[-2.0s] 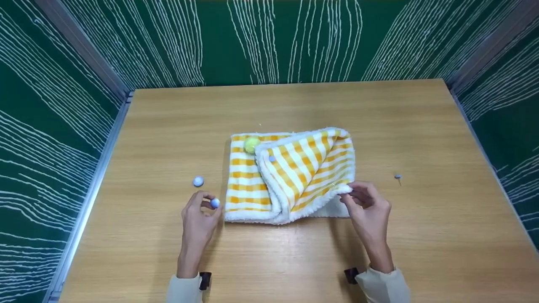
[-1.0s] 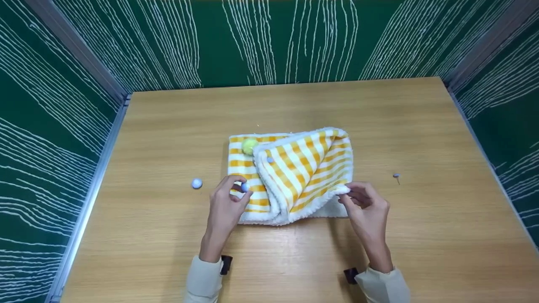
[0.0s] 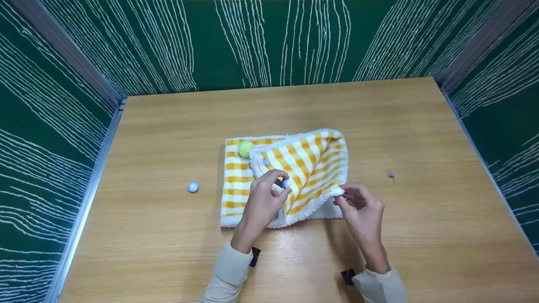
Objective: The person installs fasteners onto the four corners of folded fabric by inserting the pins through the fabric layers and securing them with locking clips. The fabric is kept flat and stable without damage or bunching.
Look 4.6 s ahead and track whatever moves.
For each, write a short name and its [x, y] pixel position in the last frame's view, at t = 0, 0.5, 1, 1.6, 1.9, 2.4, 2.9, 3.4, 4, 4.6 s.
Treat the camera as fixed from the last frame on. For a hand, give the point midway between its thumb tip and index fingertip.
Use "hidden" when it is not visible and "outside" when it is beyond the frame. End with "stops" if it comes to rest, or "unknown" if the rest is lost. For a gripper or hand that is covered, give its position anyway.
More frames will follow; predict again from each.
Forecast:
round light blue locking clip: [286, 183] [299, 182] [312, 185] [316, 188] [319, 190] [322, 193] hidden hidden hidden hidden
left hand: [301, 183] [314, 182] [327, 185] [332, 187] [336, 191] [339, 190] [337, 191] [312, 172] [281, 162] [277, 166]

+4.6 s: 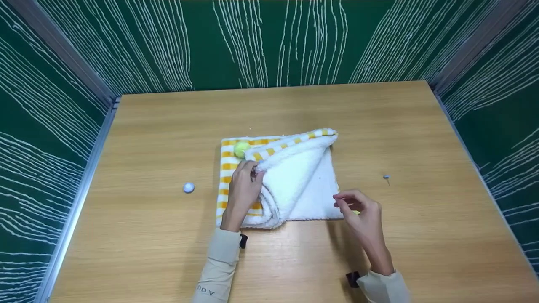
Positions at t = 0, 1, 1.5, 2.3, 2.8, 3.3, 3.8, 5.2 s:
small pin with blue head: [387, 178] [387, 178] [387, 178] hidden hidden hidden [377, 197] [368, 209]
left hand: [273, 167] [319, 190] [343, 214] [350, 229] [345, 233] [347, 230] [349, 223] [340, 199]
right hand: [348, 197] [373, 188] [382, 186] [388, 178] [383, 180] [385, 185] [385, 194] [379, 209]

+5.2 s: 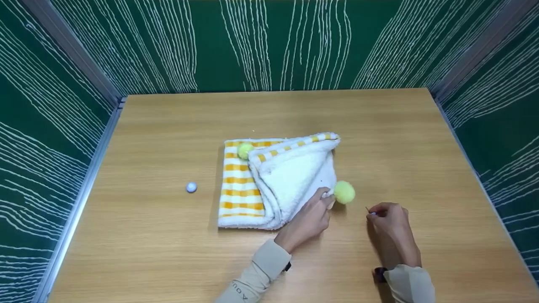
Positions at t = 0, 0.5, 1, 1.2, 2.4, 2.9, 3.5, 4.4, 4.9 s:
small pin with blue head: [369, 212] [362, 207] [343, 196] [335, 192] hidden hidden hidden hidden hidden
left hand: [341, 202] [337, 191] [331, 185] [330, 183] [333, 185] [335, 184] [337, 191] [305, 188] [280, 180]
right hand: [380, 212] [370, 205] [354, 195] [345, 191] [334, 182] [334, 181] [346, 184] [344, 184] [342, 184]

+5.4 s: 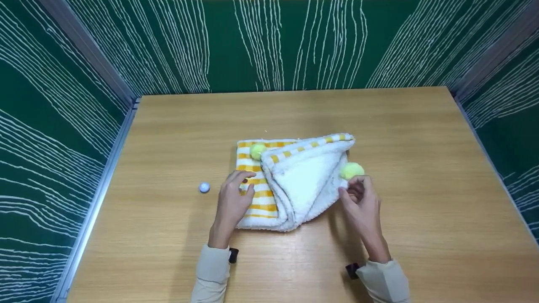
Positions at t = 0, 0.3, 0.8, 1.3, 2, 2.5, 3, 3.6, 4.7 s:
round light blue locking clip: [204, 187] [204, 187] [204, 187] [204, 187] [207, 189] [212, 187] [223, 181] [247, 175] [286, 175]
left hand: [265, 178] [252, 178] [231, 178] [219, 185] [221, 188] [225, 186] [237, 178] [262, 175] [302, 176]

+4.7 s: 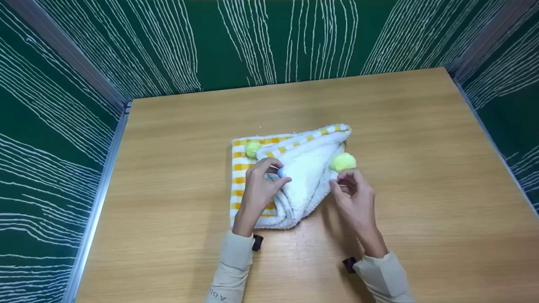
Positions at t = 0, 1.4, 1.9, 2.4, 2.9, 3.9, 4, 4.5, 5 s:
round light blue locking clip: [280, 173] [310, 176] [315, 179] [320, 181] [310, 174] [285, 169] [287, 169] hidden hidden
left hand: [298, 172] [327, 176] [334, 181] [338, 181] [328, 173] [280, 162] [273, 159] [276, 155] [301, 156]
right hand: [346, 179] [339, 180] [341, 180] [342, 180] [331, 174] [293, 167] [292, 166] [292, 161] [309, 153]

